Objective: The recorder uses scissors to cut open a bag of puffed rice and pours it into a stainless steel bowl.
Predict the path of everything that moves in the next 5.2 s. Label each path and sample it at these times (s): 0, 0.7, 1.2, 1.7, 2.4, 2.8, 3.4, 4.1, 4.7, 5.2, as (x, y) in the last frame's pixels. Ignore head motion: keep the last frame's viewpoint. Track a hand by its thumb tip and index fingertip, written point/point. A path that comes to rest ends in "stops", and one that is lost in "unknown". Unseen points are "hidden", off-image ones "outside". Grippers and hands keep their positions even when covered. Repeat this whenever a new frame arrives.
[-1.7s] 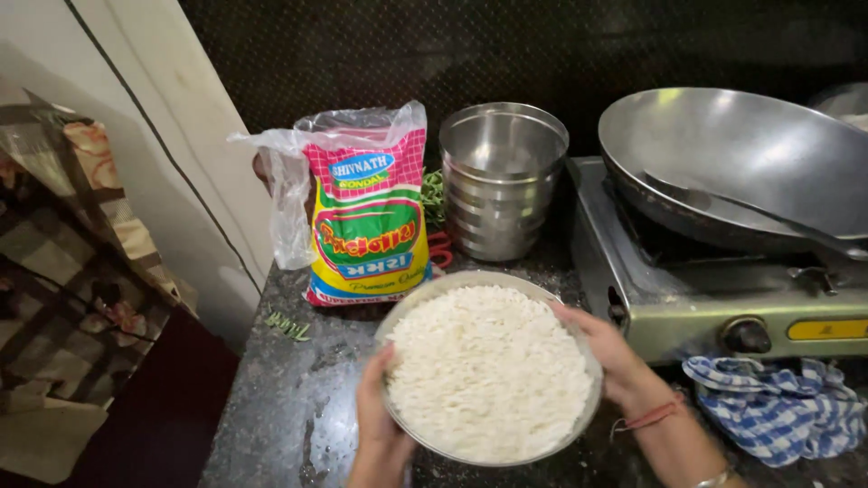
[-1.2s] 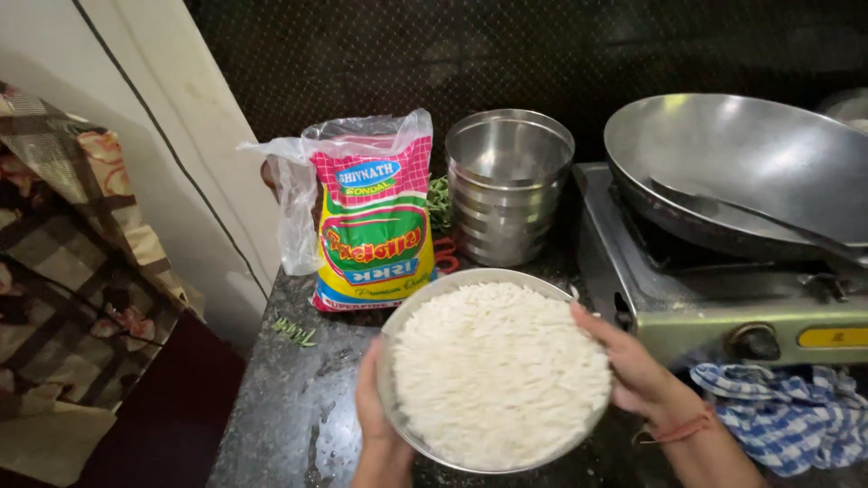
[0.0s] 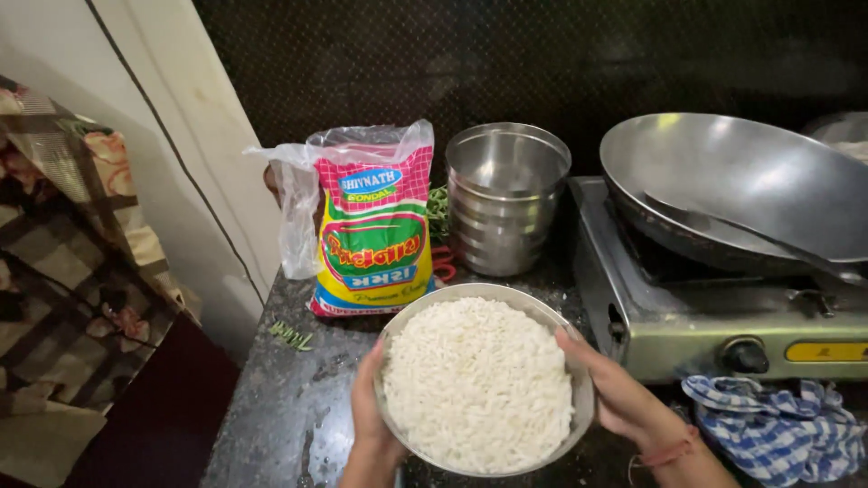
round steel sieve of puffed rice: (484, 380) (485, 362) (499, 394) (491, 391) (493, 376) (464, 353) (454, 350) (455, 354) (460, 367) (465, 395)
left hand: (386, 348)/(423, 332) (400, 356)/(414, 336) (402, 342)/(437, 334) (365, 330)/(419, 311) (408, 344)/(427, 332) (383, 344)/(391, 322) (378, 345)/(384, 322) (380, 345)/(386, 324) (383, 356)/(392, 339) (387, 381)/(395, 364)
right hand: (566, 334)/(533, 333) (564, 340)/(538, 339) (567, 335)/(533, 345) (575, 330)/(533, 342) (591, 316)/(531, 332) (550, 447)/(543, 427) (557, 458)/(550, 448) (582, 421)/(580, 416) outside outside

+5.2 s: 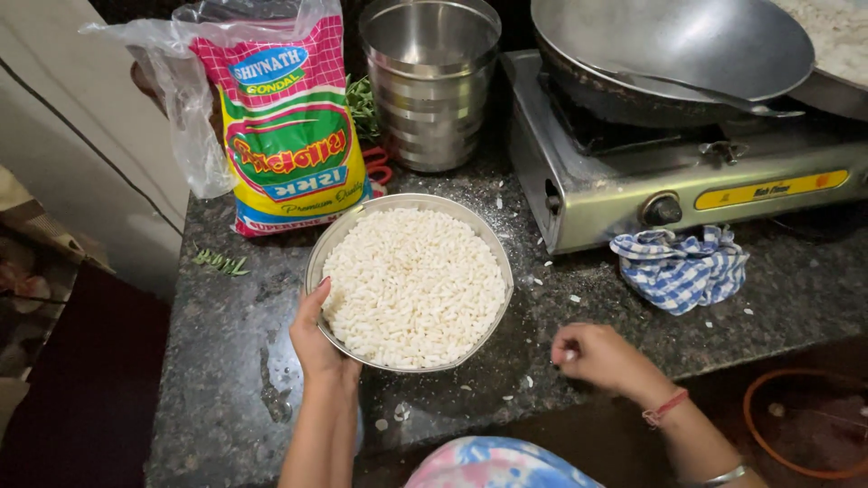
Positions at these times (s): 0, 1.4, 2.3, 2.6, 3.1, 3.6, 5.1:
round steel sieve of puffed rice: (410, 282) (356, 283) (365, 292) (341, 288) (334, 289) (344, 292) (379, 293)
left hand: (326, 282)/(333, 264) (272, 301)/(277, 281) (286, 306)/(284, 278) (261, 309)/(260, 281) (253, 312)/(249, 284) (264, 314)/(257, 284) (301, 305)/(297, 276)
right hand: (565, 366)/(559, 358) (460, 377)/(455, 365) (439, 284)/(436, 259) (473, 287)/(470, 279) (437, 321)/(439, 316) (446, 251)/(445, 226) (513, 288)/(511, 274)

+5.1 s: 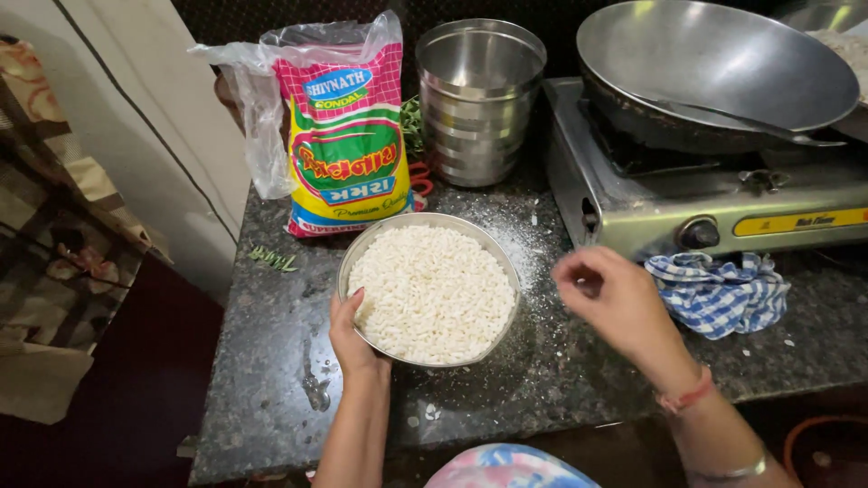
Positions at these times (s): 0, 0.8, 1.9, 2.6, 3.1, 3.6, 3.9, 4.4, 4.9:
round steel sieve of puffed rice: (429, 289) (392, 276) (392, 277) (415, 265) (413, 262) (461, 267) (475, 256) (464, 248) (468, 243)
left hand: (358, 294)/(354, 268) (318, 294)/(314, 269) (319, 289)/(313, 258) (342, 270)/(337, 239) (341, 270)/(340, 244) (371, 250)/(393, 231) (364, 236)/(383, 208) (342, 252)/(369, 230) (329, 265)/(351, 225)
right hand: (561, 287)/(559, 275) (442, 428)/(436, 423) (512, 257)/(509, 245) (396, 437)/(381, 432) (457, 295)/(451, 283) (526, 207)/(497, 205) (530, 205)/(502, 205) (532, 204)/(507, 199) (545, 196)/(519, 195)

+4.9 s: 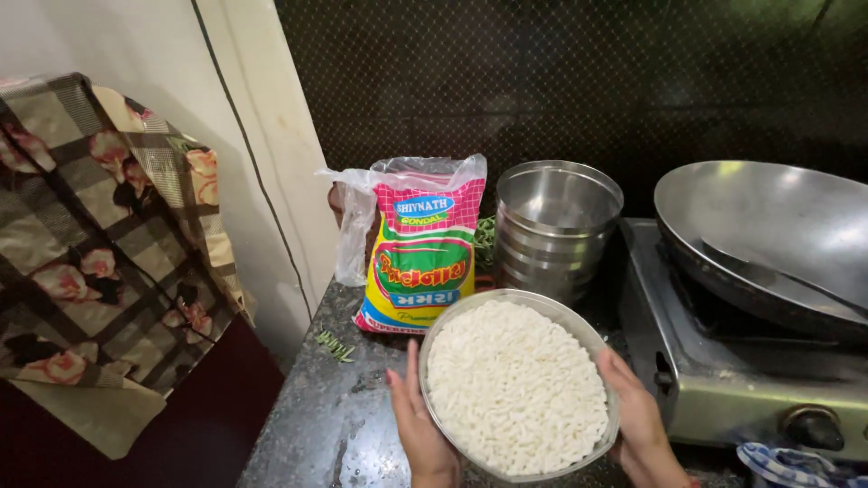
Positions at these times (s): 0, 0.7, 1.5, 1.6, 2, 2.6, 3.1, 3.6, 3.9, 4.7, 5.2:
round steel sieve of puffed rice: (519, 385) (534, 377) (530, 389) (536, 381) (528, 396) (528, 396) (527, 394) (538, 396) (537, 396) (531, 396) (522, 417)
left hand: (381, 379)/(410, 341) (382, 370)/(403, 333) (389, 366)/(419, 332) (389, 365)/(416, 332) (396, 372)/(424, 338) (388, 378)/(417, 344) (390, 379)/(415, 348) (395, 388)/(407, 357) (392, 390)/(403, 359) (407, 383)/(421, 349) (430, 368)/(451, 345)
right hand: (610, 354)/(583, 343) (624, 353)/(592, 343) (618, 354)/(587, 346) (621, 356)/(590, 348) (616, 357)/(582, 350) (616, 358)/(581, 354) (616, 357)/(581, 353) (625, 363)/(590, 358) (623, 364)/(589, 359) (619, 362)/(586, 357) (595, 351)/(563, 354)

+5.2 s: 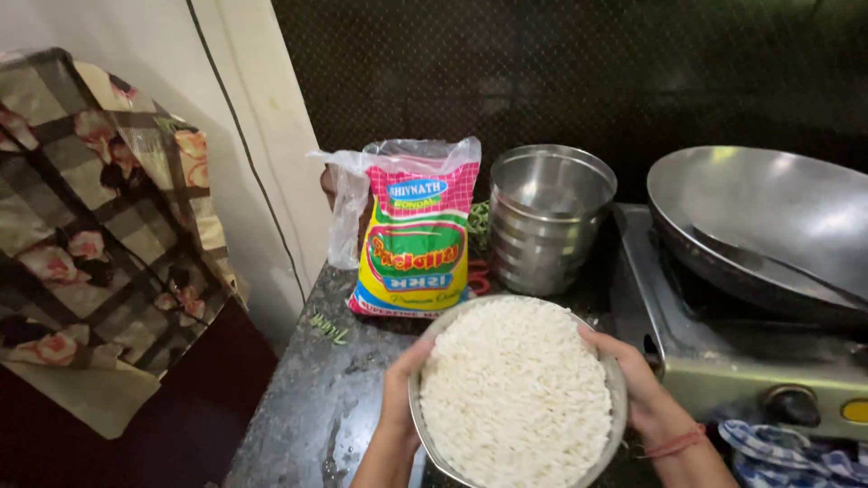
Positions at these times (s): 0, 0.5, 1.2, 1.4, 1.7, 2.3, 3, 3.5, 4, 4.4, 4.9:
round steel sieve of puffed rice: (518, 394) (517, 374) (516, 360) (523, 354) (519, 364) (521, 348) (478, 350) (487, 340) (491, 344) (484, 345) (487, 357)
left hand: (427, 347)/(449, 325) (385, 349)/(419, 324) (381, 351)/(423, 314) (380, 351)/(420, 313) (383, 353)/(423, 313) (410, 352)/(433, 323) (391, 312)/(423, 296) (386, 300)/(427, 290) (410, 321)/(427, 300) (395, 297)/(438, 289) (406, 328)/(433, 319)
right hand: (591, 331)/(559, 334) (598, 333)/(575, 330) (604, 334)/(581, 329) (607, 335)/(586, 334) (607, 336)/(585, 331) (605, 335)/(584, 333) (571, 321)/(536, 323) (576, 322)/(527, 324) (582, 320)/(536, 324) (586, 325)/(540, 331) (600, 345)/(567, 341)

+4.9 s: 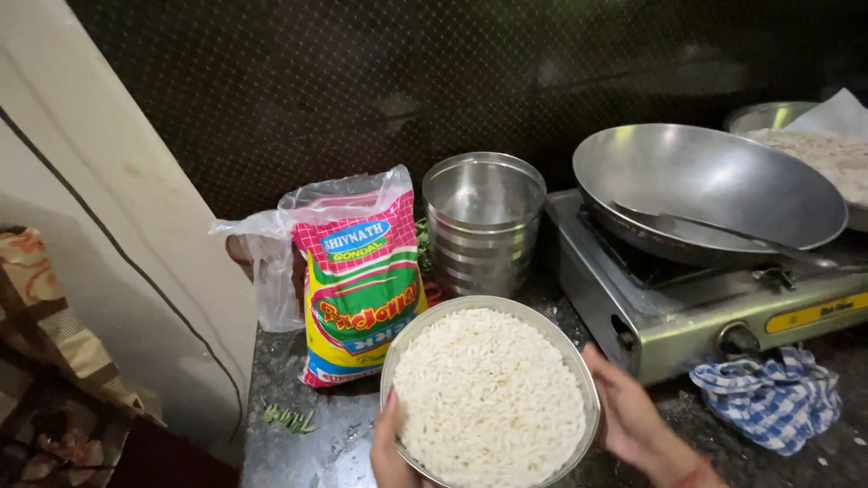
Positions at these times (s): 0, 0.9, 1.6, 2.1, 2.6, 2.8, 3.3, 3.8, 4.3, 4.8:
round steel sieve of puffed rice: (490, 394) (503, 422) (490, 403) (455, 384) (453, 400) (451, 400) (439, 412) (448, 408) (433, 425) (446, 395)
left hand: (396, 395)/(418, 372) (370, 374)/(424, 356) (383, 386)/(418, 369) (379, 396)/(381, 369) (376, 409)/(375, 379) (376, 414)/(372, 380) (361, 435)/(360, 400) (365, 430)/(384, 405) (361, 440)/(348, 406) (376, 415)/(370, 382)
right hand: (592, 347)/(556, 350) (568, 346)/(526, 363) (557, 358)/(525, 367) (557, 445)/(542, 435) (564, 419)/(559, 409) (543, 373)/(541, 355) (534, 473)/(530, 455) outside outside/(539, 479) outside

